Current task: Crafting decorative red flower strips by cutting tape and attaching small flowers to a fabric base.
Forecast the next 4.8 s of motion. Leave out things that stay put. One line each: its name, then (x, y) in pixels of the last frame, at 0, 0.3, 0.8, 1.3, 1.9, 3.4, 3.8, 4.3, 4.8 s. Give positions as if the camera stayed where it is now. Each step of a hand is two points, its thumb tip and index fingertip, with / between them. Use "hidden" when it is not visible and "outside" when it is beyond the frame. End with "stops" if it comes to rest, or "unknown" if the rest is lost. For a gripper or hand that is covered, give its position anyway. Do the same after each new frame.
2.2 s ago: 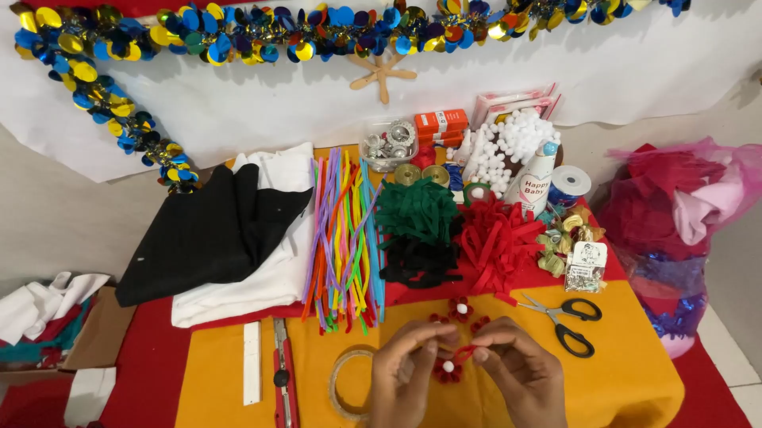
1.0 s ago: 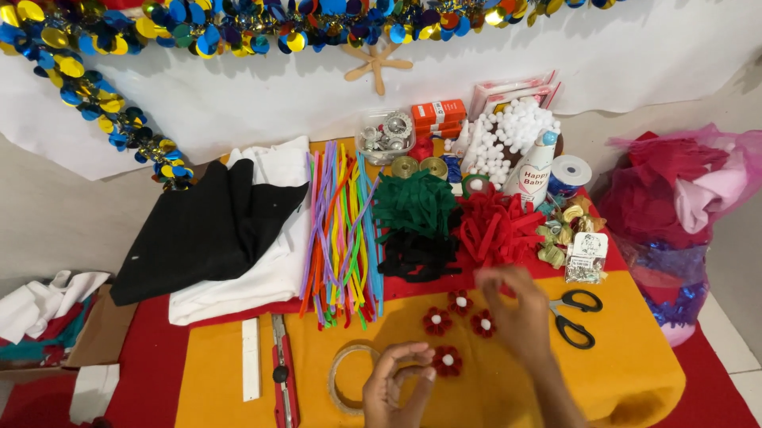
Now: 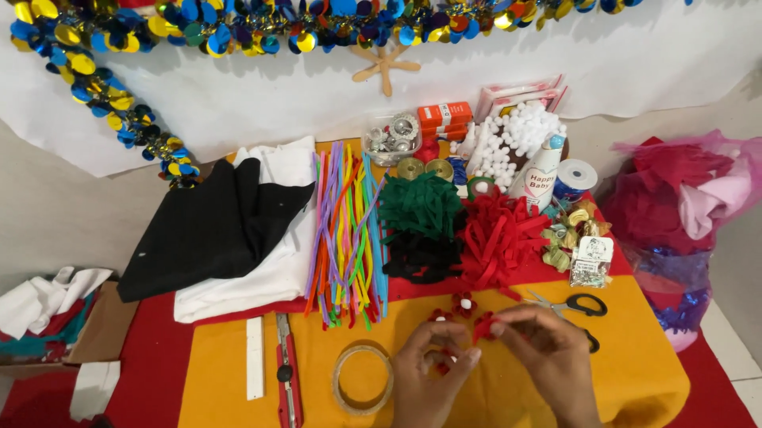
red felt strip: (482, 329) (478, 345) (481, 347) (467, 324) (465, 347) (461, 355) (458, 364) (458, 367) (462, 358)
left hand: (475, 349)/(465, 332) (459, 342)/(456, 352) (464, 348)/(461, 358) (447, 333)/(454, 340) (468, 336)/(469, 333) (444, 341)/(472, 330) (446, 353)/(465, 346) (447, 356)/(469, 357) (449, 351)/(480, 341)
right hand: (494, 328)/(496, 321) (493, 344)/(494, 340) (500, 342)/(499, 341) (484, 333)/(480, 323) (467, 351)/(471, 354) (463, 377)/(473, 388) (462, 387)/(469, 393) (462, 391)/(469, 397) (462, 381)/(474, 390)

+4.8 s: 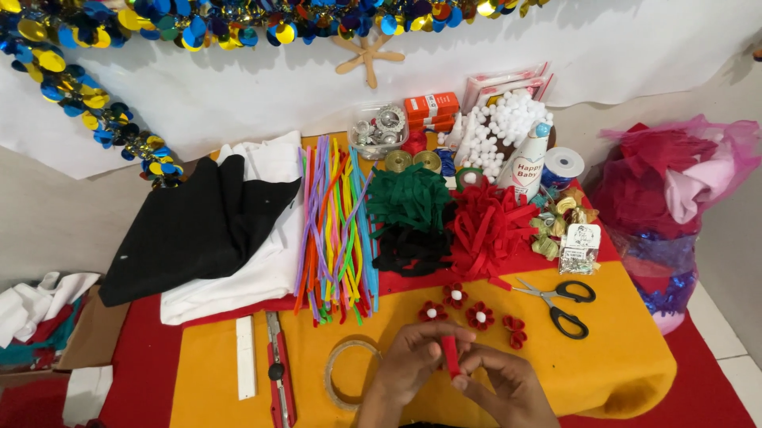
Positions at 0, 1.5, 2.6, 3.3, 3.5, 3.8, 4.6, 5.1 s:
roll of yellowish tape: (354, 373) (386, 368) (419, 367) (442, 366) (445, 373) stops
black-handled scissors: (555, 301) (564, 316) (447, 347) (473, 338) (474, 330) (505, 349) (491, 365) (491, 365)
red felt strip: (451, 355) (362, 407) (410, 394) (424, 389) (419, 393) (411, 398) stops
left hand: (437, 349)/(469, 338) (388, 395)/(386, 383) (441, 369)/(432, 374) (457, 367)/(449, 373) (452, 373)/(447, 385) (446, 376)/(436, 392) (452, 374)/(446, 387) (454, 379)/(444, 389)
right hand: (452, 379)/(464, 387) (560, 336)/(583, 313) (449, 349)/(443, 346) (453, 344)/(461, 339) (451, 338)/(456, 330) (486, 399)/(522, 343) (498, 413)/(511, 356) (497, 407)/(524, 367)

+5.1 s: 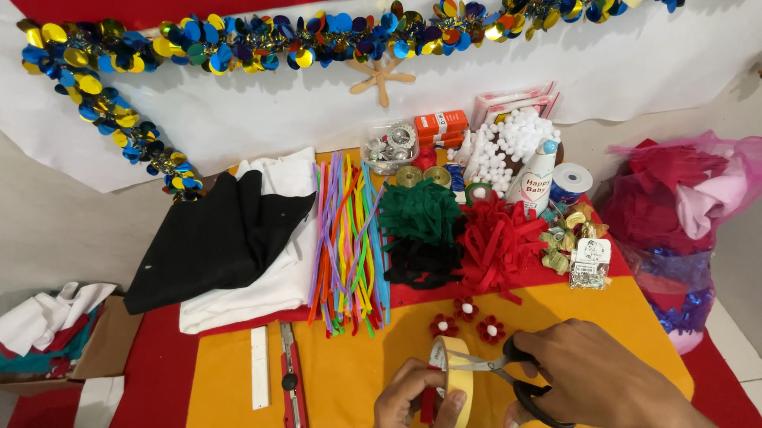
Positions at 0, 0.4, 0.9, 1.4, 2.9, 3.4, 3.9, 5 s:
roll of yellowish tape: (452, 379) (452, 383) (391, 377) (400, 381) stops
black-handled scissors: (502, 369) (505, 369) (501, 350) (499, 359) (550, 302) stops
red felt strip: (427, 404) (428, 409) (389, 400) (395, 359) (408, 357) (423, 354) (440, 350) (458, 355)
small piece of tape: hidden (460, 361) (460, 339) (455, 352) (440, 343) (456, 346) (491, 367) hidden
left hand: (466, 384)/(455, 394) (466, 389)/(456, 398) (415, 376)/(404, 377) (420, 348)/(422, 345) (424, 348)/(430, 351) (431, 352)/(450, 348) (444, 364)/(448, 320) (444, 365)/(470, 326)
right hand: (509, 415)/(536, 375) (504, 410)/(541, 375) (502, 368)/(521, 353) (498, 383)/(527, 357) (516, 316)/(509, 306) (468, 336)/(470, 344) (506, 363)/(504, 366) (495, 416)/(496, 422)

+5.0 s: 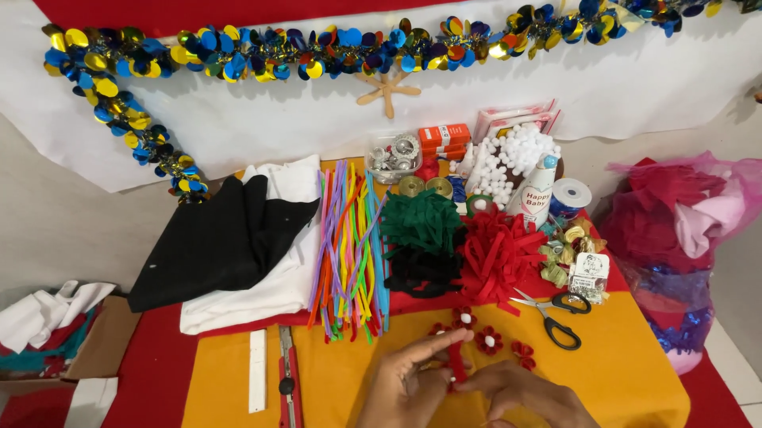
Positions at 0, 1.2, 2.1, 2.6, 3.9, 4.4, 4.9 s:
red felt strip: (457, 361) (464, 375) (458, 371) (458, 370) (466, 369) (468, 370) (474, 372)
left hand: (443, 372)/(469, 333) (469, 388)/(471, 346) (464, 386)/(464, 352) (462, 375)/(463, 362) (473, 373)/(462, 364) (475, 374)/(467, 365) (476, 372)/(469, 370)
right hand: (492, 421)/(493, 427) (499, 427)/(490, 426) outside (517, 414)/(517, 416) (476, 367)/(484, 369) (479, 368)/(482, 364) (492, 357)/(492, 347)

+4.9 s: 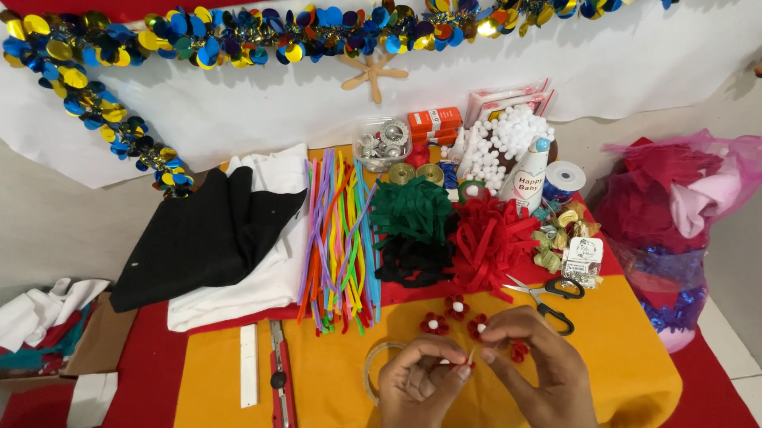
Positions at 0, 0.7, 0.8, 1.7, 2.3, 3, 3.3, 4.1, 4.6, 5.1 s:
red felt strip: (466, 364) (461, 368) (460, 371) (452, 361) (445, 366) (442, 366) (443, 365) (465, 368) (512, 382) (500, 367)
left hand: (467, 364)/(459, 362) (467, 370)/(453, 362) (471, 371)/(456, 362) (443, 368)/(442, 344) (448, 365)/(440, 358) (431, 358)/(435, 354) (435, 358)/(434, 351) (463, 372)/(444, 348) (490, 387)/(476, 362) (497, 389)/(496, 363)
right hand: (483, 350)/(483, 340) (473, 375)/(472, 363) (473, 377)/(471, 366) (460, 368)/(470, 357) (450, 374)/(454, 361) (451, 367)/(455, 368) (441, 378)/(456, 363) (461, 387)/(466, 359) (509, 394)/(512, 378) (511, 385)/(528, 378)

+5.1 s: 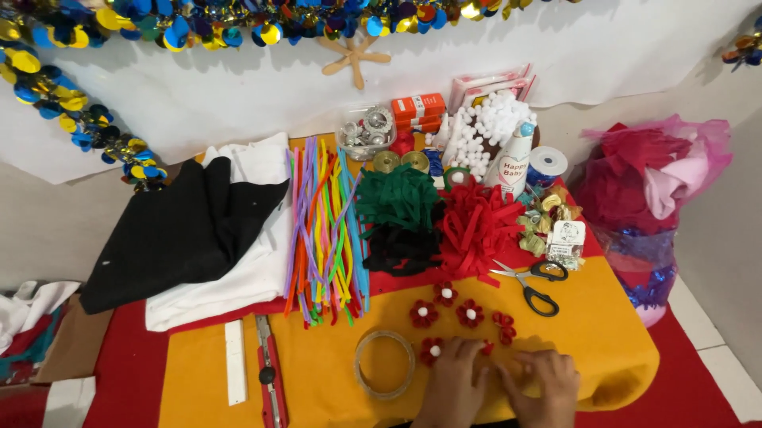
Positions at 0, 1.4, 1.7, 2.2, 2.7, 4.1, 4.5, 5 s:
red felt strip: (487, 348) (496, 336) (500, 338) stops
left hand: (485, 369)/(483, 344) (495, 345)/(495, 330) (495, 347)/(499, 333) (499, 348)/(499, 334) (494, 349)/(498, 332) (501, 350)/(495, 325) stops
right hand: (498, 365)/(514, 357) (525, 346)/(523, 330) (516, 356)/(517, 321) (510, 354)/(516, 331) (509, 351)/(516, 334) (517, 346)/(518, 330) (524, 335)/(506, 307) (512, 340)/(496, 316)

